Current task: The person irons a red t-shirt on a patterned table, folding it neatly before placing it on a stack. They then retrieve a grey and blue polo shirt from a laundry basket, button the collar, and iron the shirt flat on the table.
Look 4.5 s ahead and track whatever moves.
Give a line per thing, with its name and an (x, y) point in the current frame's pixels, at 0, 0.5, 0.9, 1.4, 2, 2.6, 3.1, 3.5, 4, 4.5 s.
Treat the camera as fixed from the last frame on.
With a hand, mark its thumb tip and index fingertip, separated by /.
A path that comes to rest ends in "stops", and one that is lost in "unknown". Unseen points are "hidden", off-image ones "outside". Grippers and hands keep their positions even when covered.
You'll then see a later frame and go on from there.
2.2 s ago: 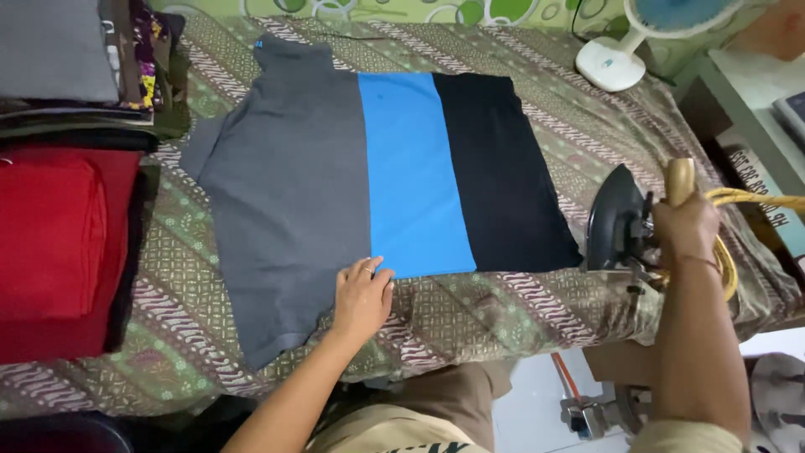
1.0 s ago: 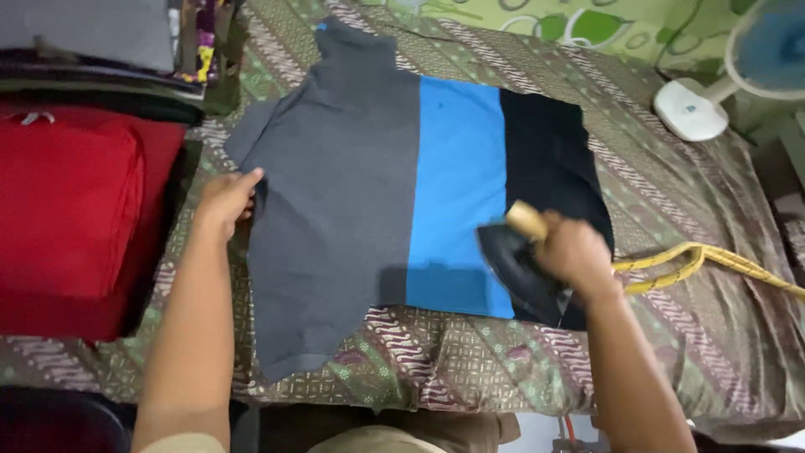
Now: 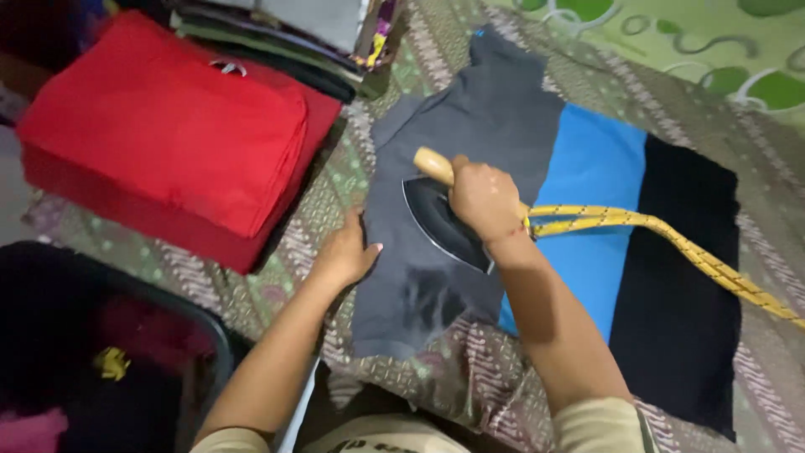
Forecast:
black iron with wooden handle: (450, 216) (405, 221) (545, 296) (564, 352) (780, 395) (608, 317) (598, 264) (661, 386) outside outside
left hand: (380, 250)/(358, 215) (358, 273)/(338, 257) (388, 253)/(358, 232) (364, 259)/(356, 241) (366, 261)/(349, 241) (367, 260)/(355, 257) (370, 259)/(357, 254) (363, 255)/(350, 247) (361, 259)/(343, 247) (390, 167)/(372, 172)
right hand: (460, 182)/(465, 180) (400, 176)/(400, 175) (554, 251)/(552, 244) (569, 321)/(565, 294) outside (621, 290)/(619, 277) (608, 233)/(601, 221) (676, 364)/(676, 346) outside (697, 274)/(717, 289)

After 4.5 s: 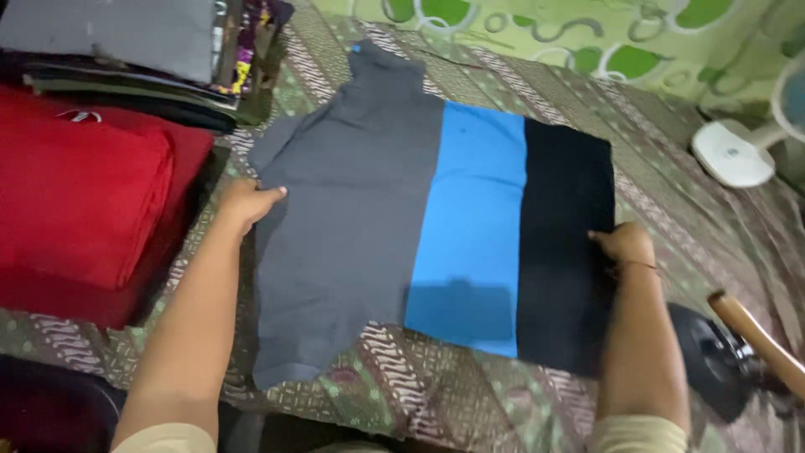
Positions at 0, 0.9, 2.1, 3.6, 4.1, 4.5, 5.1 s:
grey, blue and black polo shirt: (434, 224) (435, 211) stops
black iron with wooden handle: (727, 355) (727, 355) (712, 372) (304, 245) (305, 295) (316, 333) (318, 296)
left hand: (279, 195)/(264, 204) (272, 306)/(258, 299) (271, 318)/(257, 309) (270, 328)/(249, 304) (245, 326)/(224, 313) (204, 341)/(187, 322) (228, 324)/(208, 315)
right hand: (594, 236)/(614, 246) (363, 304)/(379, 289) (716, 338)/(739, 328) (308, 192)/(303, 181) (302, 248)/(287, 234) (306, 286)/(287, 273) (314, 238)/(313, 229)

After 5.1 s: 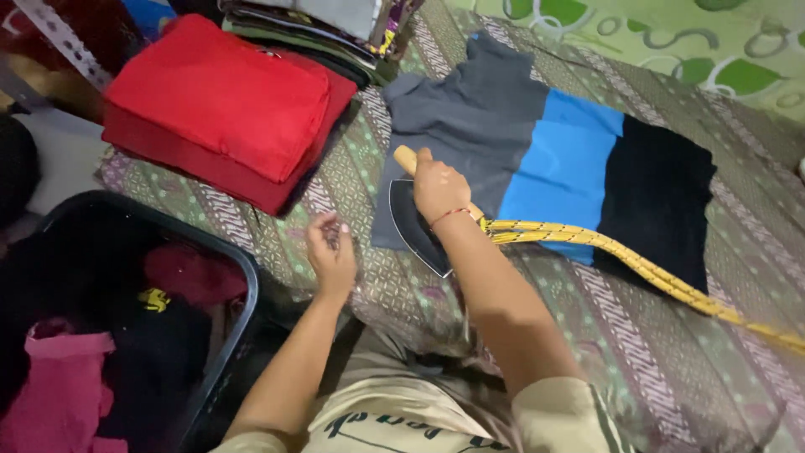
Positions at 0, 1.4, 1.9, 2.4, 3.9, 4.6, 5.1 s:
grey, blue and black polo shirt: (535, 170) (535, 170) (535, 170) (536, 233) (502, 268) (493, 262) (495, 252)
black iron with wooden handle: (425, 216) (682, 345) outside stops
left hand: (347, 227)/(335, 215) (369, 253)/(384, 242) (379, 228)/(387, 217) (327, 325)/(365, 287) (395, 162)/(368, 130) (410, 139)/(374, 149) (493, 122)/(506, 105)
right hand: (427, 173)/(426, 167) (717, 326)/(715, 305) (643, 309)/(642, 284) (721, 431)/(700, 412) (685, 298)/(698, 280) (683, 229)/(687, 211) (704, 203)/(706, 210)

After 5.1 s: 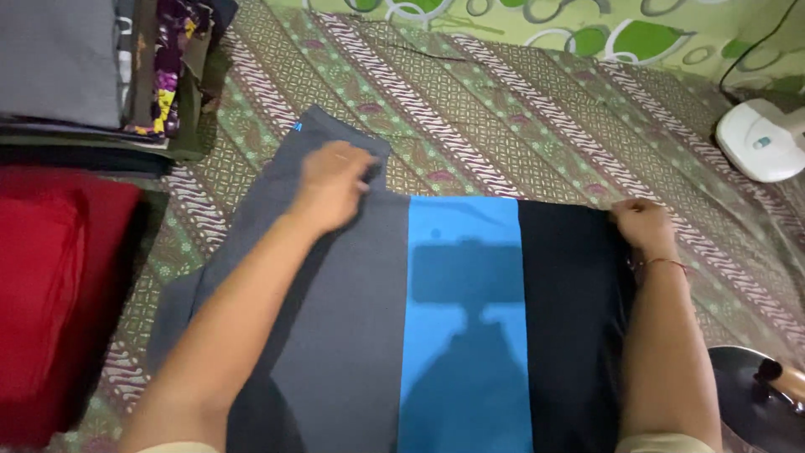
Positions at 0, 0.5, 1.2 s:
grey, blue and black polo shirt: (409, 321) (405, 325) (410, 339)
left hand: (361, 183)/(370, 160) (383, 215)/(385, 180) (463, 368)/(461, 309)
right hand: (617, 211)/(620, 215) (602, 221)/(619, 210) (646, 440)/(680, 425)

